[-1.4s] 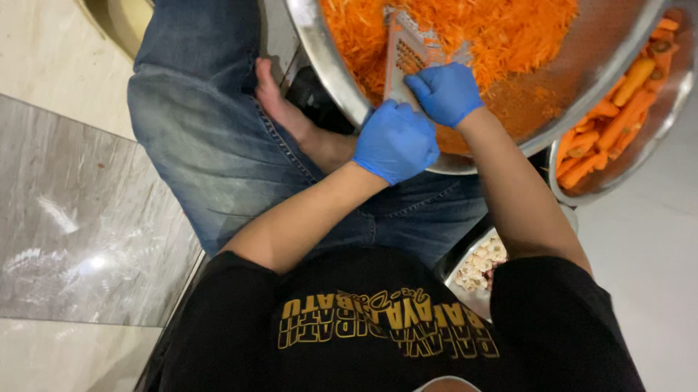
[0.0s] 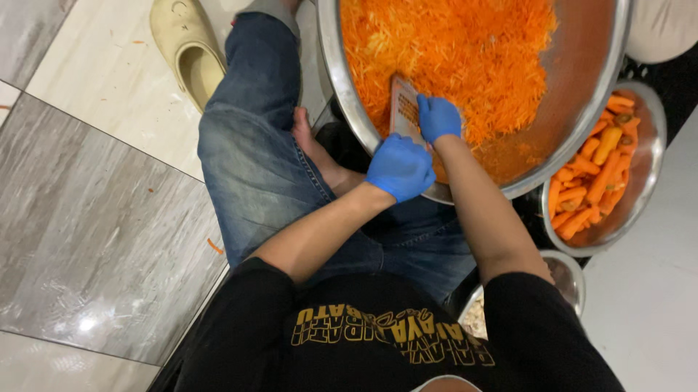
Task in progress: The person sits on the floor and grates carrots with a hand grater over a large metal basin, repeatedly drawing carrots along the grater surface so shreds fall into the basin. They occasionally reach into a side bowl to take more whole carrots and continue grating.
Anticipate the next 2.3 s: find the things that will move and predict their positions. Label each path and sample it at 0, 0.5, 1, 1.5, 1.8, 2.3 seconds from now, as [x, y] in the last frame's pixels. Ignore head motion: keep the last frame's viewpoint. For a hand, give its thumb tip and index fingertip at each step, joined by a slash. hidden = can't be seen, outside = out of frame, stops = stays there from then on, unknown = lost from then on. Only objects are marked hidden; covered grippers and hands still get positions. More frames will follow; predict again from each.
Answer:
metal hand grater: [405, 113] [413, 118] [409, 126] [407, 129] [405, 130] [401, 133]
left hand: [428, 164]/[418, 163] [427, 169]/[416, 168] [414, 163]/[400, 164] [418, 117]/[405, 110] [338, 141]/[325, 114] [212, 258]/[197, 265]
right hand: [417, 91]/[424, 107] [455, 56]/[462, 49] [528, 138]/[542, 138] [493, 91]/[461, 62] [486, 97]/[417, 70] [523, 158]/[477, 143]

